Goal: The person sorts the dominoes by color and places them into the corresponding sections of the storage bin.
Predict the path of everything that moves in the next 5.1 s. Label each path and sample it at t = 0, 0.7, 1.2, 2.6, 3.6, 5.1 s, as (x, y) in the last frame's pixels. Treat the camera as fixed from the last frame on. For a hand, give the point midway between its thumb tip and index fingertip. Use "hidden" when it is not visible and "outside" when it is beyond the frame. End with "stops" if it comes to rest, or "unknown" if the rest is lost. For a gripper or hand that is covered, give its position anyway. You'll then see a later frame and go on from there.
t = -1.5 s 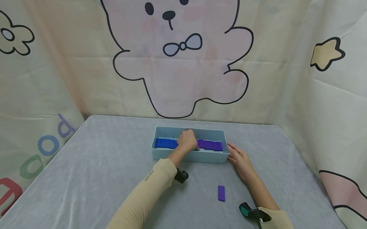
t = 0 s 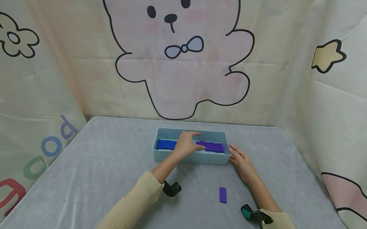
purple domino: (223, 195) (223, 195) (223, 195) (223, 195) (223, 191) (218, 175)
left hand: (206, 142) (221, 152) (228, 167) (228, 195) (228, 194) (222, 178)

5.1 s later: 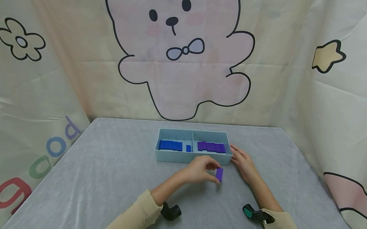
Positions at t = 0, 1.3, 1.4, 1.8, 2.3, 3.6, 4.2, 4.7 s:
purple domino: (220, 175) (206, 152) (205, 151) (201, 147) (198, 143) (196, 144) (195, 150) (195, 150)
left hand: (223, 178) (210, 154) (209, 153) (205, 148) (202, 144) stops

